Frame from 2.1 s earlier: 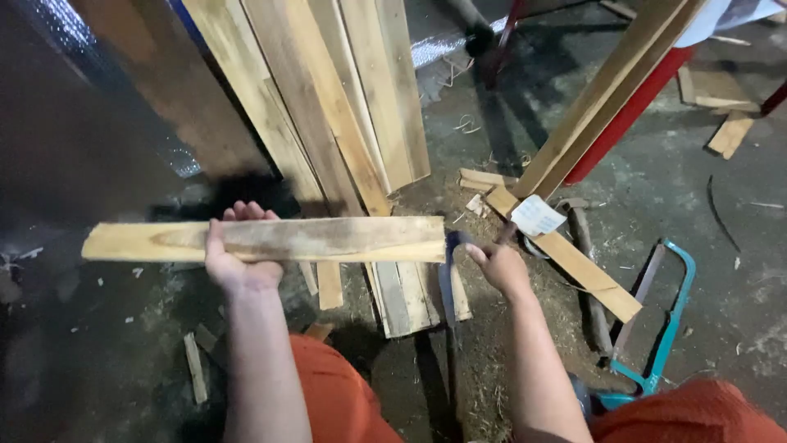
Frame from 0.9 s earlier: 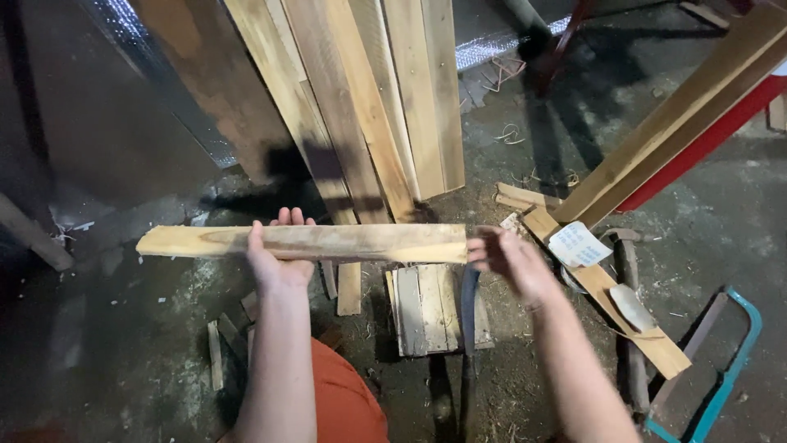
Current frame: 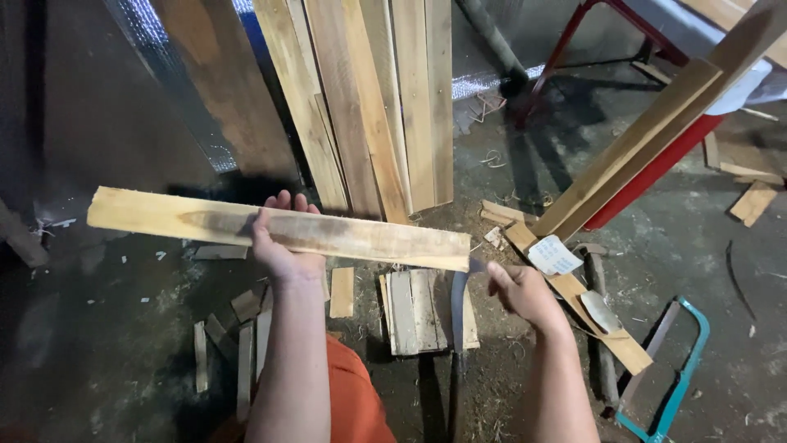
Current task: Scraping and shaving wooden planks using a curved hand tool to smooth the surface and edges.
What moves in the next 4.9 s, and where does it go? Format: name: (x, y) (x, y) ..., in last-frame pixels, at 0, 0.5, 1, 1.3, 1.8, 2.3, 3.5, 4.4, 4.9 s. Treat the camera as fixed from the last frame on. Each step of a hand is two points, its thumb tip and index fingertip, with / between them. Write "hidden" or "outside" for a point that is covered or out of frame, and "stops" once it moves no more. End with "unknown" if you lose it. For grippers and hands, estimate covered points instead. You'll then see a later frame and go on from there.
short wooden plank: (283, 229) (287, 226) (398, 240) (379, 271) (378, 228) (391, 231) (406, 238) (414, 233) (413, 233)
curved billhook knife with long handle: (459, 338) (459, 338) (459, 338) (459, 338) (459, 338) (467, 311) (437, 266) (453, 260) (440, 247)
left hand: (259, 209)/(267, 200) (263, 207)/(273, 196) (349, 204)/(284, 186) (431, 308)/(463, 251) (389, 237)/(392, 204) (392, 239)/(404, 213) (402, 256)/(406, 231) (409, 254)/(416, 229) (409, 252)/(416, 234)
right hand: (490, 269)/(491, 296) (498, 252)/(492, 268) (492, 259)/(498, 240) (445, 298)/(447, 267) (448, 304)/(472, 279) (446, 331)/(469, 296) (431, 281)/(432, 282) (444, 280)/(445, 272) (439, 268)/(445, 260)

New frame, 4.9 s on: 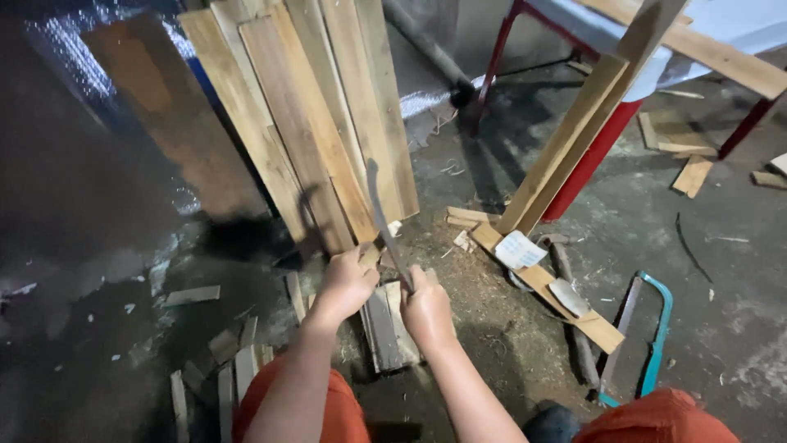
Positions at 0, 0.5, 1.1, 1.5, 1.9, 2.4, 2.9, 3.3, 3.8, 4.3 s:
short wooden plank: (371, 255) (372, 257) (277, 348) (260, 357) (258, 357) (263, 357) (283, 349) (291, 304) (225, 293) (238, 376)
curved billhook knife with long handle: (400, 265) (427, 261) (369, 270) (373, 278) (387, 275) (391, 274) (420, 247) (390, 276) (376, 280) (366, 288)
left hand: (369, 273)/(375, 255) (357, 274)/(368, 252) (372, 293)/(369, 299) (382, 308)/(365, 316) (378, 312)/(364, 320) (380, 312)/(374, 306) (385, 304)/(375, 303) (359, 294)/(367, 274) (356, 288)/(357, 284) (369, 360)/(339, 298)
right hand: (403, 285)/(408, 276) (419, 277)/(418, 283) (392, 290)/(409, 245) (382, 306)/(392, 257) (385, 297)/(397, 267) (385, 294)/(406, 272) (435, 268)/(431, 243) (407, 296)/(403, 253) (387, 298)/(387, 263) (383, 307)/(380, 317)

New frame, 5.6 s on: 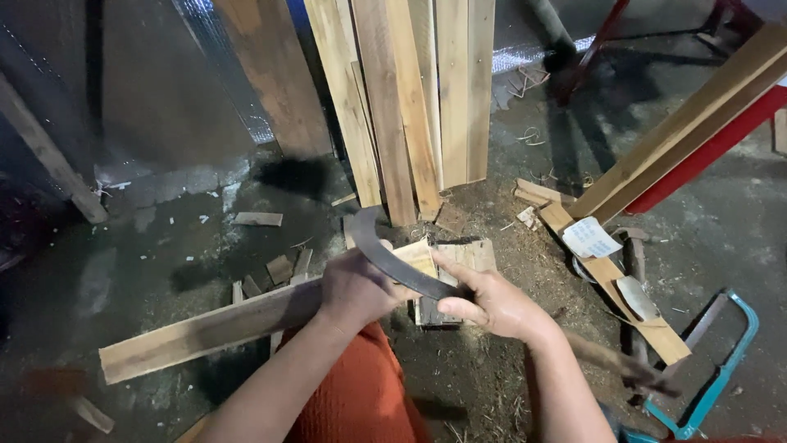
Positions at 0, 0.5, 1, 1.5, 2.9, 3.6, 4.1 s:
short wooden plank: (271, 313) (273, 306) (276, 303) (280, 299) (279, 305) (276, 302) (274, 297)
curved billhook knife with long handle: (437, 289) (435, 276) (429, 293) (434, 267) (435, 267) (428, 289) (433, 260)
left hand: (416, 285)/(385, 263) (428, 297)/(391, 277) (425, 293)/(393, 278) (442, 347)/(405, 304) (440, 320)/(398, 289) (454, 315)/(394, 302) (449, 339)/(414, 303)
right hand: (440, 309)/(433, 259) (440, 290)/(436, 258) (432, 314)/(431, 247) (433, 286)/(438, 281) (442, 289)/(439, 277) (428, 308)/(430, 284) (437, 289)/(448, 289)

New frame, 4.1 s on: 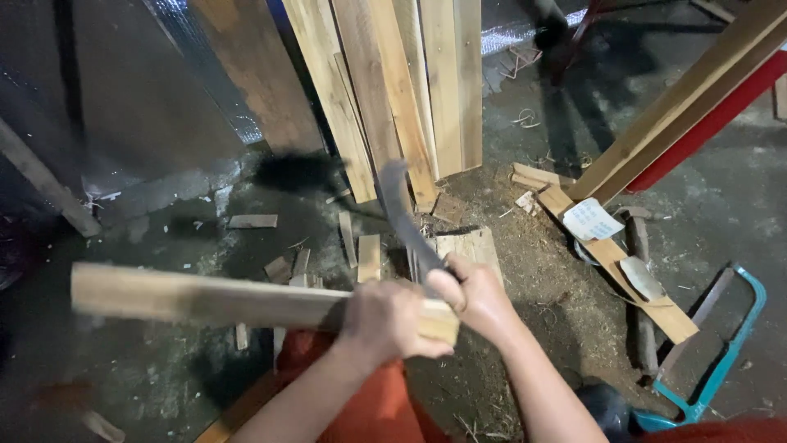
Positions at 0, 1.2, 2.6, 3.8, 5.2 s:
short wooden plank: (264, 304) (259, 307) (396, 208) (389, 215) (393, 222)
curved billhook knife with long handle: (427, 256) (411, 296) (484, 274) (407, 258) (419, 244)
left hand: (447, 337)/(410, 302) (433, 314)/(397, 300) (372, 162)/(358, 133) (356, 165)/(334, 175) (374, 179)/(347, 188)
right hand: (432, 286)/(443, 285) (420, 310)/(429, 273) (475, 273)/(473, 259) (413, 281)/(421, 270) (424, 255)/(422, 225)

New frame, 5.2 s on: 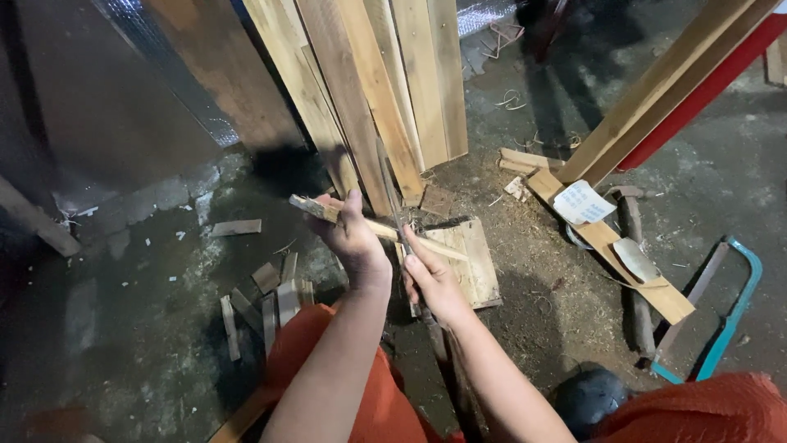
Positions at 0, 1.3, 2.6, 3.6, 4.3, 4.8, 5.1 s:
short wooden plank: (375, 228) (372, 216) (395, 223) (391, 222) (390, 224) (380, 221) (371, 225)
curved billhook knife with long handle: (405, 246) (418, 241) (428, 237) (427, 234) (440, 246) (436, 244) (437, 251)
left hand: (351, 186)/(325, 197) (380, 183)/(354, 194) (412, 216)/(401, 204) (394, 213)/(387, 204) (387, 210)/(378, 198) (369, 207)/(360, 193) (356, 218)/(343, 199)
right hand: (410, 258)/(407, 227) (427, 255)/(419, 227) (434, 249)/(440, 217) (431, 244)/(436, 216) (442, 244)/(443, 222) (440, 244)/(447, 228) (437, 247)/(445, 231)

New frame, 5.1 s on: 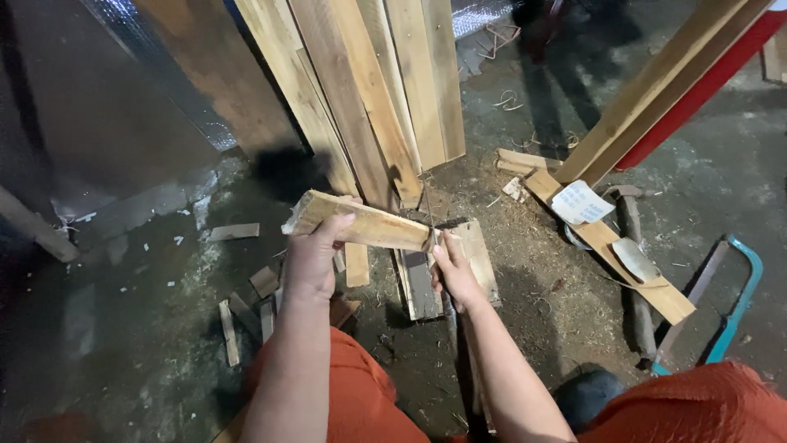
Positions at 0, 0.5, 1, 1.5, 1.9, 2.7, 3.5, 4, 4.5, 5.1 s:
short wooden plank: (369, 226) (360, 225) (362, 231) (364, 229) (370, 230) (373, 227) (369, 222) (361, 231) (509, 113) (644, 56)
curved billhook knife with long handle: (437, 252) (433, 252) (433, 253) (438, 253) (469, 258) (415, 243) (455, 276) (464, 292) (464, 292) (469, 268)
left hand: (354, 220)/(342, 201) (346, 225)/(333, 201) (341, 229)/(329, 203) (345, 227)/(334, 200) (348, 226)/(339, 200) (359, 224)/(343, 201) (328, 193)/(295, 197) (341, 239)/(349, 223) (463, 220)/(449, 209) (463, 255)/(456, 236)
right hand: (437, 248)/(445, 232) (431, 245)/(441, 230) (433, 248)/(443, 233) (435, 248)/(439, 229) (458, 250)/(463, 240) (419, 253)/(428, 224) (453, 292)/(475, 264) (426, 268)/(448, 210) (501, 182)/(504, 169) (612, 91)/(623, 86)

